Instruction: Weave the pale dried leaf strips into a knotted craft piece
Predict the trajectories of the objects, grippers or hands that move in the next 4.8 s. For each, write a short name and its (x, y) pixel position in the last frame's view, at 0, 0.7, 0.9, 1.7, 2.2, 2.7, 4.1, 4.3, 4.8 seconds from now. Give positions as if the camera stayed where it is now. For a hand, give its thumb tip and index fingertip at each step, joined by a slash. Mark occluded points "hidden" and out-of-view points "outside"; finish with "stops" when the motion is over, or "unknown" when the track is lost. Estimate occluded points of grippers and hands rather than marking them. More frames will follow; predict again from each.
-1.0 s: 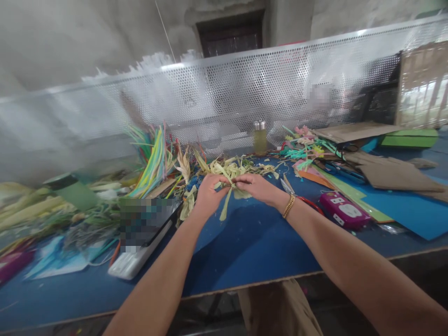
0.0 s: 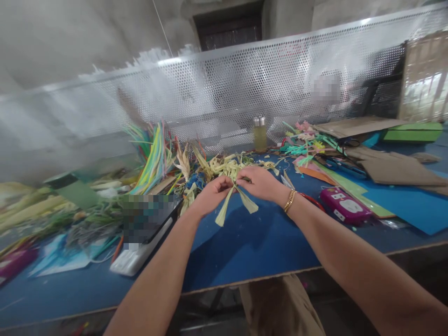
left hand: (236, 191)/(234, 190) (235, 188)/(233, 190) (235, 187)/(232, 192) (235, 186)/(233, 191) (235, 186)/(235, 187) (240, 190)/(240, 191) (233, 182)/(233, 185) (236, 189)/(235, 187) (235, 189)/(232, 188)

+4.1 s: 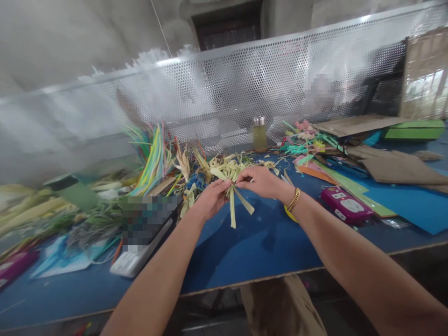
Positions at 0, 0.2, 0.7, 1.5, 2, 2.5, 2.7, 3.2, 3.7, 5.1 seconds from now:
pale dried leaf strip weaving: (232, 186) (232, 186) (231, 187) (229, 188) (231, 182) (228, 178) (227, 177) (227, 177) (228, 179) (241, 190)
left hand: (233, 183)/(233, 185) (236, 189)/(234, 187) (234, 189)/(232, 188) (233, 189)/(229, 189) (231, 187)/(228, 182) (229, 180)/(225, 175) (228, 180)/(225, 175) (228, 180)/(225, 176) (230, 183)/(230, 181) (242, 192)/(239, 190)
right hand: (239, 185)/(239, 187) (238, 186)/(239, 189) (236, 183)/(237, 184) (233, 188)/(235, 189) (236, 182)/(237, 181) (230, 181)/(242, 184) (231, 184)/(239, 191) (230, 186)/(239, 193) (236, 172)/(233, 175) (237, 180)/(238, 179)

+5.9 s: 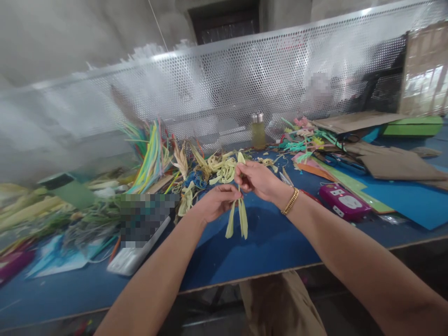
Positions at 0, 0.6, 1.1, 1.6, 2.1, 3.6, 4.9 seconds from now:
pale dried leaf strip weaving: (239, 191) (226, 175) (229, 177) stops
left hand: (242, 195)/(237, 197) (227, 176)/(228, 177) (231, 180)/(228, 178) (229, 179)/(228, 175) (232, 184)/(229, 181) (234, 187)/(227, 179) (231, 184)/(230, 181)
right hand: (236, 164)/(239, 174) (235, 170)/(231, 169) (236, 180)/(234, 180) (234, 182)/(238, 182) (236, 184)/(239, 187) (238, 182)/(238, 182) (236, 187)/(237, 186)

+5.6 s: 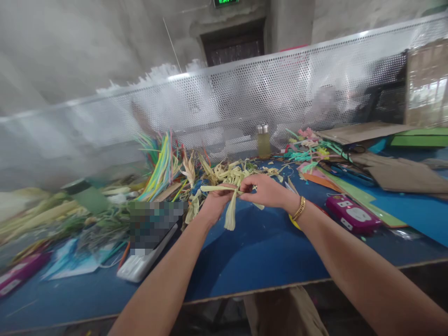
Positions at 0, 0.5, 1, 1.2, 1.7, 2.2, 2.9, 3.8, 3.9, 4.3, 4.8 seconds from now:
pale dried leaf strip weaving: (236, 189) (231, 185) (236, 186) (236, 185) (240, 185) (240, 190) (242, 191) (241, 191) (241, 192) (237, 199) (236, 198)
left hand: (239, 194)/(235, 190) (231, 189)/(229, 188) (236, 189)/(236, 189) (236, 187)/(234, 188) (240, 190)/(237, 189) (241, 194)/(240, 194) (244, 196)/(245, 193) (242, 191)/(245, 194) (242, 192)/(244, 193) (243, 199)/(243, 198) (245, 200)/(243, 202)
right hand: (243, 198)/(244, 197) (240, 196)/(248, 197) (238, 186)/(240, 192) (239, 194)/(236, 180) (243, 177)/(244, 180) (239, 182)/(244, 186) (239, 181)/(240, 188) (245, 179)/(249, 187) (250, 174)/(251, 177) (235, 200)/(232, 197) (237, 197)/(231, 201)

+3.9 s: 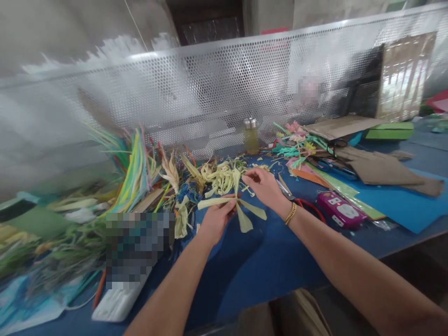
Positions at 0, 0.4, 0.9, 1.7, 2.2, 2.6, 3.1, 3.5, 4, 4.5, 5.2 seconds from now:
pale dried leaf strip weaving: (236, 199) (232, 208) (232, 208) (229, 198) (228, 192) (225, 194) (226, 192) (225, 192) (223, 193) (225, 191) (226, 189)
left hand: (238, 200)/(238, 199) (239, 207)/(238, 205) (241, 209)/(240, 211) (230, 199)/(227, 196) (229, 198)/(227, 190) (227, 197)/(218, 192) (227, 195)/(222, 190) (225, 194)/(222, 190) (223, 193)/(220, 191) (225, 194)/(218, 192) (226, 193)/(223, 191)
right hand: (244, 179)/(245, 181) (230, 210)/(227, 207) (233, 207)/(227, 212) (232, 201)/(239, 207) (237, 191)/(240, 190) (226, 203)/(234, 200) (231, 200)/(231, 201) (229, 202)/(227, 204) (228, 204)/(227, 207) (233, 196)/(235, 194) (237, 193)/(238, 198)

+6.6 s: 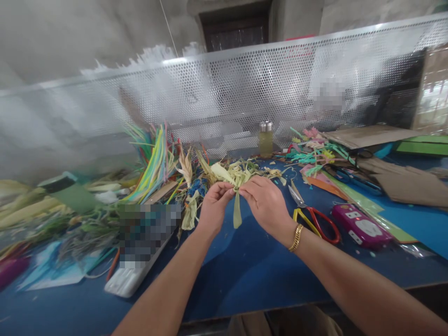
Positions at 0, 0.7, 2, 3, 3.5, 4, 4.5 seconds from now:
left hand: (235, 191)/(232, 188) (238, 193)/(233, 191) (242, 196)/(241, 195) (235, 190)/(233, 193) (235, 191)/(235, 194) (238, 192)/(237, 192) (245, 199)/(243, 194)
right hand: (241, 191)/(241, 196) (243, 192)/(244, 196) (244, 193)/(246, 198) (237, 202)/(244, 198) (246, 197)/(241, 193) (241, 194)/(240, 197) (244, 191)/(245, 195)

